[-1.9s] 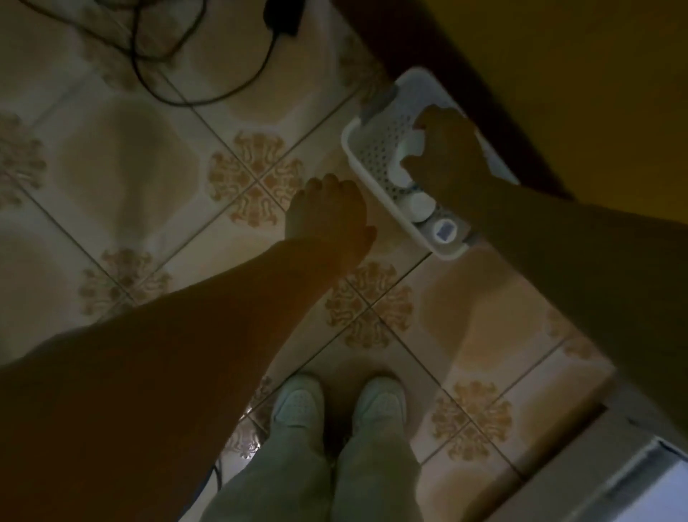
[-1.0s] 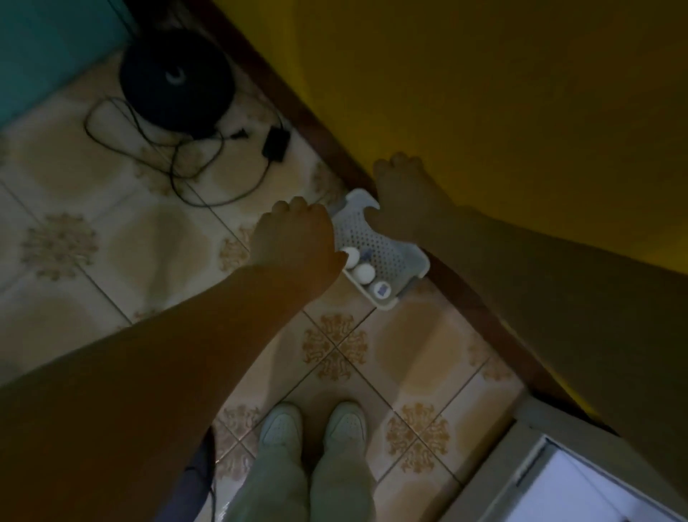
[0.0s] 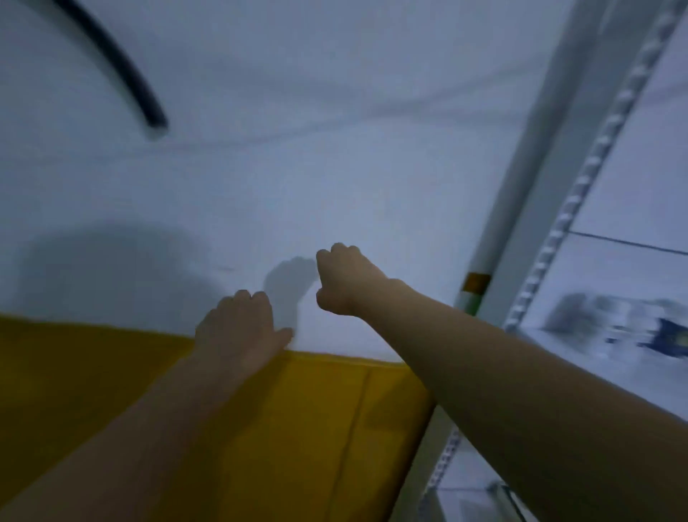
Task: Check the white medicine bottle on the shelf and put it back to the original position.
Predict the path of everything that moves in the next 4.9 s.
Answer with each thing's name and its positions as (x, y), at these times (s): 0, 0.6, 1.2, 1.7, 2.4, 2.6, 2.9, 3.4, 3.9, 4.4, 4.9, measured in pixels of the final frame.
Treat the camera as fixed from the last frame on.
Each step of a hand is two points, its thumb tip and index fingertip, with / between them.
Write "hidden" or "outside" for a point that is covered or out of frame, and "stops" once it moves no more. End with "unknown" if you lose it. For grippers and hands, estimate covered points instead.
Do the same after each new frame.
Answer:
left hand: (295, 321)/(264, 309) outside outside outside outside outside outside outside outside outside outside
right hand: (325, 280)/(324, 267) outside outside outside outside outside outside outside outside outside outside

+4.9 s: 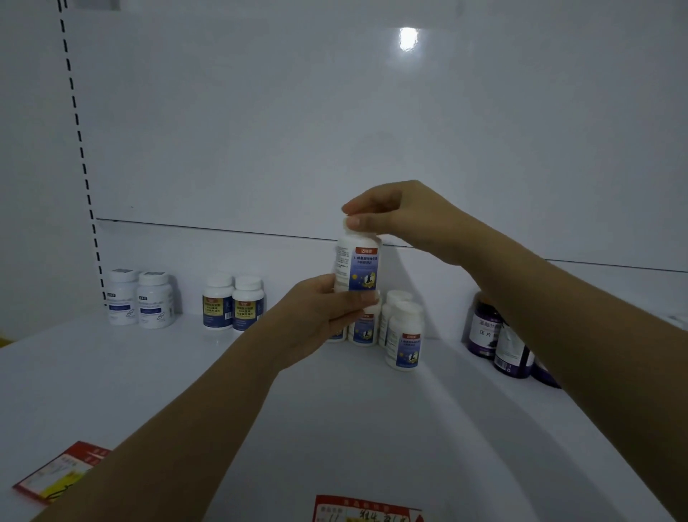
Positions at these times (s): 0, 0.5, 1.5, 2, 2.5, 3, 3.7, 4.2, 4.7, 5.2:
white medicine bottle with blue label: (358, 259) (366, 257) (370, 246) (366, 247) (362, 246) (357, 231) (377, 205) (380, 292) (393, 259) (361, 282)
left hand: (370, 298)/(373, 281) (378, 293)/(363, 272) (378, 288)/(362, 269) (375, 290)/(363, 267) (370, 287)/(363, 267) (361, 279)/(345, 241) (383, 232)/(373, 227) (390, 263)/(371, 306) (391, 287)/(366, 264) (372, 313)/(349, 286)
right hand: (346, 222)/(341, 214) (362, 221)/(355, 212) (367, 210)/(356, 210) (360, 211)/(354, 215) (356, 212)/(356, 230) (352, 235)/(354, 207) (359, 178)/(365, 177) (363, 252)/(372, 282) (376, 233)/(373, 215) (357, 244)/(357, 238)

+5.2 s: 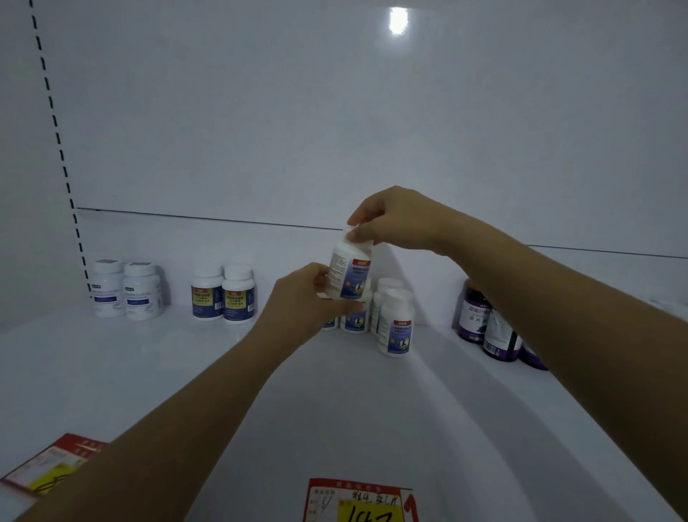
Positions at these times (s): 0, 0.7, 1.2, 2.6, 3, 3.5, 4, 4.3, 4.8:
white medicine bottle with blue label: (349, 266) (353, 331) (362, 353) stops
white medicine bottle with blue label: (396, 323) (396, 323) (394, 326) (399, 289) (394, 276) (396, 275) (382, 272) (385, 269) (392, 270)
left hand: (363, 300)/(339, 274) (340, 364)/(302, 332) (339, 366)/(304, 334) (408, 324)/(397, 313) (409, 323)/(403, 308) (411, 318)/(402, 294) (392, 319)/(388, 302) (393, 306)/(376, 292) (398, 299)/(380, 283)
right hand: (347, 231)/(347, 226) (350, 291)/(362, 283) (385, 299)/(386, 286) (384, 237)/(393, 258) (395, 226)/(384, 239) (392, 229)/(383, 230) (385, 228)/(377, 225) (370, 228)/(375, 228) (388, 226)/(384, 220)

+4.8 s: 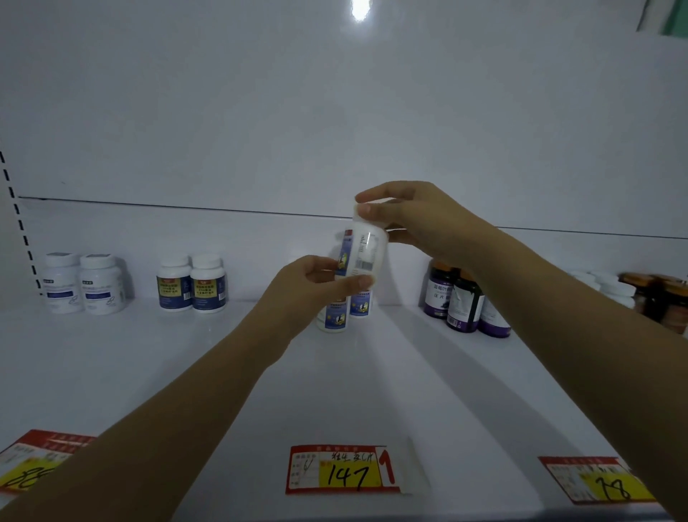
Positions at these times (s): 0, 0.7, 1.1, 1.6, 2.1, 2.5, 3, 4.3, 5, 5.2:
white medicine bottle with blue label: (362, 248) (357, 253) (345, 224) (373, 195) (370, 263) (371, 212) (372, 244) (366, 301) (365, 307) (365, 307)
left hand: (369, 277)/(351, 263) (372, 293)/(361, 269) (358, 262)/(342, 216) (387, 256)/(376, 221) (378, 238)/(373, 291) (379, 255)/(374, 244) (373, 288)/(370, 259) (323, 353)/(285, 322) stops
right hand: (356, 208)/(353, 203) (356, 216)/(343, 214) (340, 236)/(344, 191) (369, 168)/(368, 139) (354, 227)/(361, 254) (373, 178)/(372, 185) (360, 205)/(358, 201) (360, 282)/(363, 268) (279, 267)/(288, 256) (287, 265)/(286, 256)

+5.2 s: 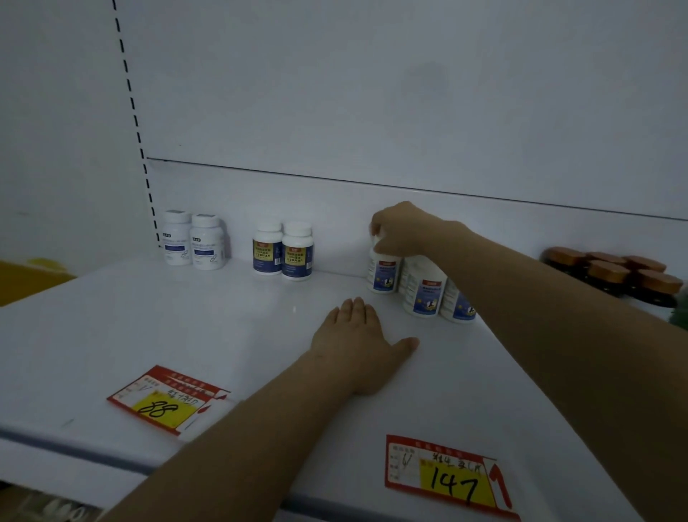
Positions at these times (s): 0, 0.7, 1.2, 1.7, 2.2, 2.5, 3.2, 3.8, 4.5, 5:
white medicine bottle with blue label: (384, 266) (437, 199) (472, 239) (483, 228) (474, 220) (463, 220) (469, 209) (481, 229) (482, 184) (513, 151)
left hand: (414, 336)/(369, 296) (442, 251)/(433, 237) (475, 278)/(460, 263) (479, 262)/(461, 249) (473, 253)/(455, 242) (474, 250)/(442, 234) (477, 252)/(462, 233) (489, 277)/(477, 251) (469, 214)/(456, 163) (504, 216)/(489, 161)
right hand: (378, 240)/(375, 230) (416, 150)/(417, 164) (439, 191)/(442, 207) (451, 183)/(449, 189) (454, 171)/(446, 175) (441, 171)/(440, 184) (467, 168)/(448, 168) (471, 184)/(450, 176) (470, 205)/(478, 149) (503, 125)/(502, 98)

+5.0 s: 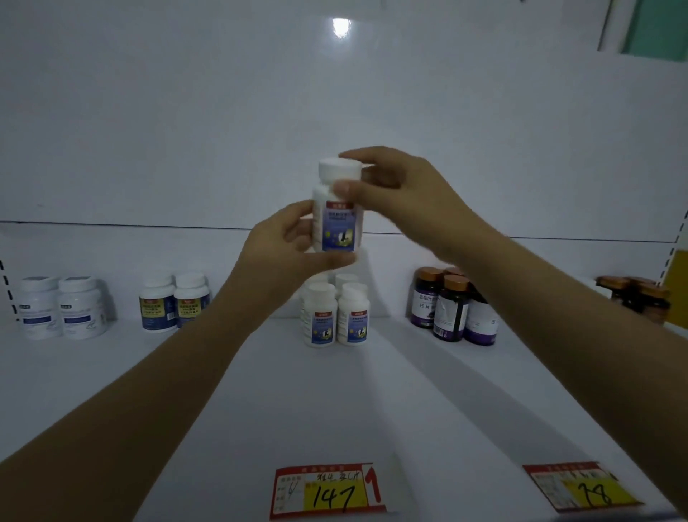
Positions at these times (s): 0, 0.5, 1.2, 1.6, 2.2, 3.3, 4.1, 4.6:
white medicine bottle with blue label: (339, 209) (343, 296) (335, 279) (318, 285) (270, 270) (279, 292) stops
white medicine bottle with blue label: (316, 282) (316, 282) (316, 282) (316, 282) (316, 282) (304, 295) (317, 248) (340, 278)
left hand: (352, 255)/(337, 211) (355, 281)/(343, 312) (348, 324)/(339, 284) (337, 321)/(321, 286) (295, 358)/(263, 333) (293, 359)/(265, 333) (329, 284)/(327, 272) (348, 308)/(343, 296)
right hand: (334, 187)/(335, 165) (338, 260)/(349, 285) (342, 253)/(337, 239) (314, 244)/(315, 240) (268, 249)/(267, 236) (298, 282)/(311, 272) (301, 206)/(315, 212) (321, 233)/(336, 246)

